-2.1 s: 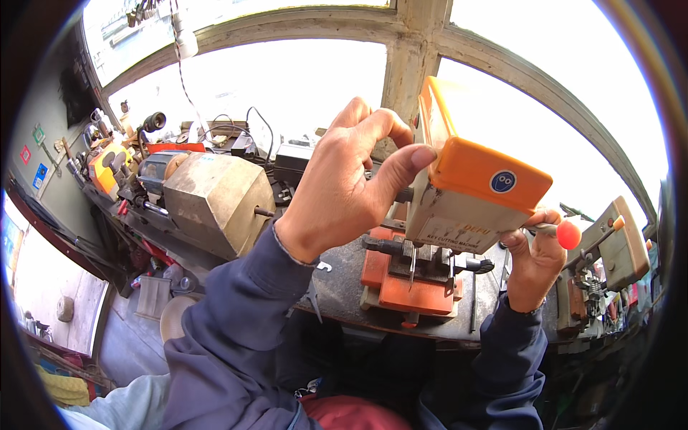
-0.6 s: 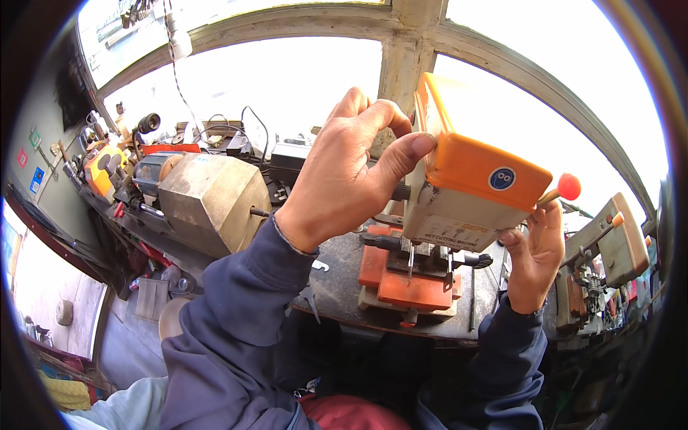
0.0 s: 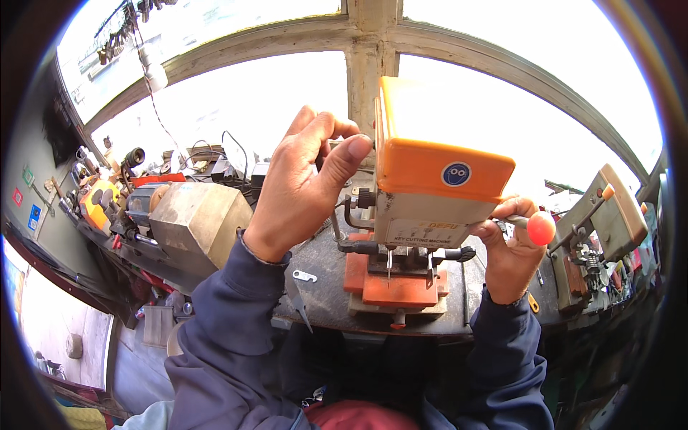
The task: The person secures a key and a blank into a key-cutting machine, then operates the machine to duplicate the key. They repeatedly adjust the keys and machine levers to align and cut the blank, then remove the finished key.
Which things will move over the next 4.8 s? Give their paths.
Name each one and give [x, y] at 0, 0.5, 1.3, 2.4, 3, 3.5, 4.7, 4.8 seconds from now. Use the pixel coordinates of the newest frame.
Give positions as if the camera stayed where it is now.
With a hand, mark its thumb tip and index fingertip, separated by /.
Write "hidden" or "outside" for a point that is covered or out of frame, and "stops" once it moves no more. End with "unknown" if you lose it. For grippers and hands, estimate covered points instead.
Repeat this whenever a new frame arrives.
feed lever with red ball knob: [540, 228] [540, 226] [527, 143] stops
jointed carriage lever with red ball knob: [331, 210] [338, 203] [313, 165] [306, 168] stops
left hand: [376, 142]/[352, 143] [363, 123]/[345, 140] [292, 110]/[367, 118] [403, 346]/[401, 335] [438, 297]/[425, 295] [435, 304]/[424, 312] [437, 310]/[441, 288] [434, 313]/[438, 290]
right hand: [469, 221]/[492, 213] [465, 224]/[490, 213] [478, 218]/[512, 159] [446, 274]/[448, 258] [452, 263]/[447, 246] [466, 266]/[464, 250] [481, 241]/[451, 255] [473, 250]/[449, 257]

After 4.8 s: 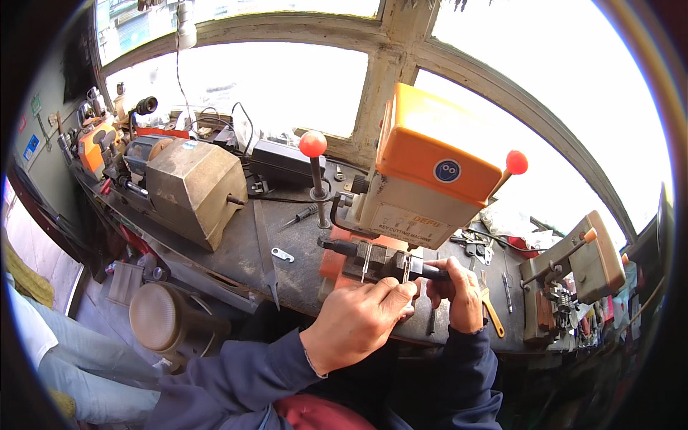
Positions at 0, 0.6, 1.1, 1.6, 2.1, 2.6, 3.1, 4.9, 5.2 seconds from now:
square-headed silver key: [406, 271] [403, 273] [403, 271] [402, 269] [405, 269] [402, 287] stops
small flat metal gauge plate: [283, 255] [283, 255] [283, 255] [283, 255] [283, 255] [283, 255] [285, 258] [424, 255] [422, 257]
left hand: [403, 313]/[411, 290] [397, 312]/[406, 291] [399, 309]/[406, 291] [400, 304]/[409, 286] [400, 305]/[410, 284] [309, 287]/[312, 276] [277, 257]/[282, 248] [367, 344]/[380, 330] [370, 342]/[383, 329]
right hand: [450, 261]/[426, 265] [442, 269]/[429, 267] [438, 271]/[429, 265] [442, 262]/[424, 262] [429, 284]/[427, 264] [438, 294]/[431, 256] [457, 303]/[463, 267] [429, 257]/[426, 258] [427, 264]/[427, 261]

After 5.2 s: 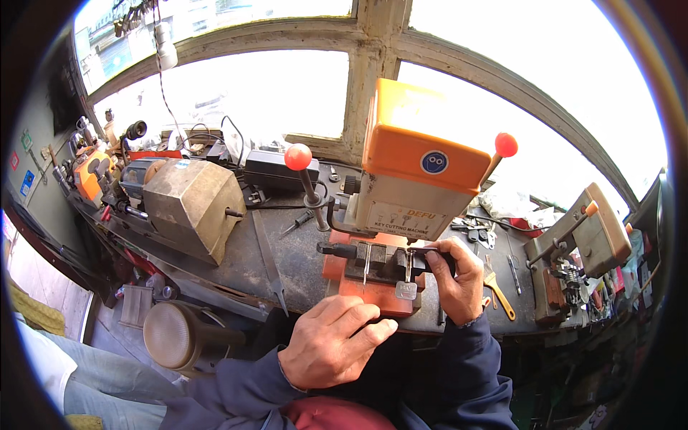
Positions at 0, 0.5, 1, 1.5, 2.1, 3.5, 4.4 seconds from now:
black clamp screw handle: [434, 262] [434, 262] [434, 262] [418, 260] [420, 263] [439, 266] [429, 272]
left hand: [379, 339]/[391, 325] [399, 306]/[410, 269] [396, 306]/[406, 267] [401, 309]/[407, 274] [402, 306]/[407, 261] [399, 327]/[404, 258] [392, 330]/[403, 262]
right hand: [429, 256]/[429, 252] [448, 247]/[430, 243] [433, 272]/[437, 242] [428, 262]/[415, 249] [423, 259]/[417, 251] [436, 268]/[432, 256] [420, 283]/[427, 272]

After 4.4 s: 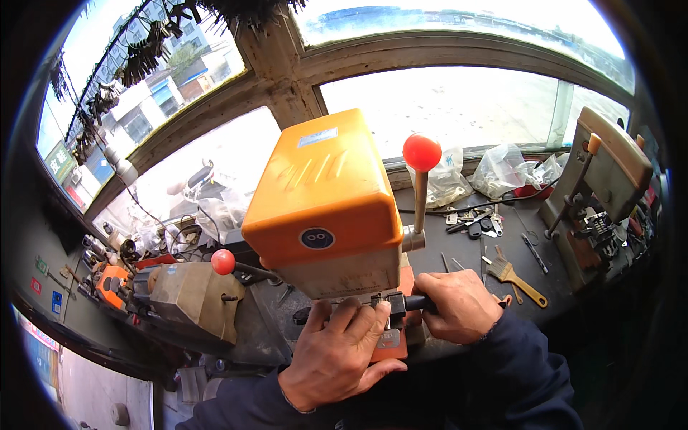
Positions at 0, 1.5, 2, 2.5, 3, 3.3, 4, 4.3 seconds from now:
square-headed silver key: hidden [343, 321] [349, 328] [339, 386] [359, 374] [373, 325] [358, 333] [358, 333]
black clamp screw handle: [421, 303] hidden hidden [435, 295] stops
black clamp screw handle: hidden [328, 308] [317, 314] [307, 314] [307, 314] [316, 314] [320, 311] [303, 317]
left hand: [398, 370]/[386, 305] [328, 310]/[332, 296] [326, 306]/[321, 293] [336, 366]/[324, 353] [349, 370]/[346, 358] [315, 318]/[316, 297] [332, 313]/[326, 292] [322, 312]/[312, 292]
right hand: [423, 311]/[426, 298] [355, 339]/[365, 332] [360, 330]/[357, 317] [349, 377]/[345, 370] [367, 374]/[360, 364] [371, 317]/[365, 304] [369, 339]/[362, 316] [372, 340]/[364, 317]

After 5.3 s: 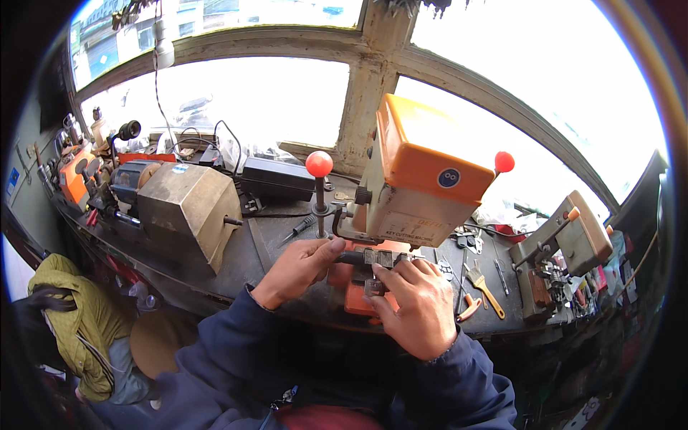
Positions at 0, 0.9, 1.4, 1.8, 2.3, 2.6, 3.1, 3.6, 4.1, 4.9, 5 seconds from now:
small flat metal gauge plate: [434, 296] [434, 296] [428, 291] [427, 294] [397, 326] [368, 354] [371, 299] [372, 241] hidden hidden hidden
left hand: [340, 243]/[346, 259] [292, 314]/[293, 306] [305, 325]/[305, 321] [307, 325]/[307, 322] [342, 343]/[343, 334] [366, 360]/[361, 351] [339, 261]/[341, 255] [362, 244]/[364, 237] [358, 251]/[371, 238] [336, 269]/[348, 236] [333, 268]/[348, 237]
right hand: [376, 298]/[378, 268] [438, 303]/[443, 297] [426, 300]/[435, 297] [430, 301]/[438, 298] [418, 333]/[429, 331] [368, 364]/[370, 354] [415, 322]/[417, 312] [402, 297]/[405, 269] [379, 305]/[388, 259] stops

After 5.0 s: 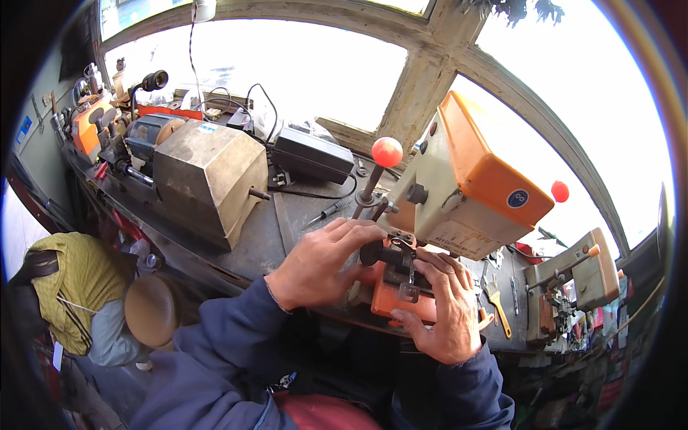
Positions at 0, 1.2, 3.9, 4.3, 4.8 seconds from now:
black clamp screw handle: [371, 253] [382, 255] [408, 233] [406, 233] [373, 249]
left hand: [363, 262]/[386, 233] [412, 304]/[396, 218] [395, 258]/[395, 242] [395, 259]/[393, 241] [371, 265]/[384, 240]

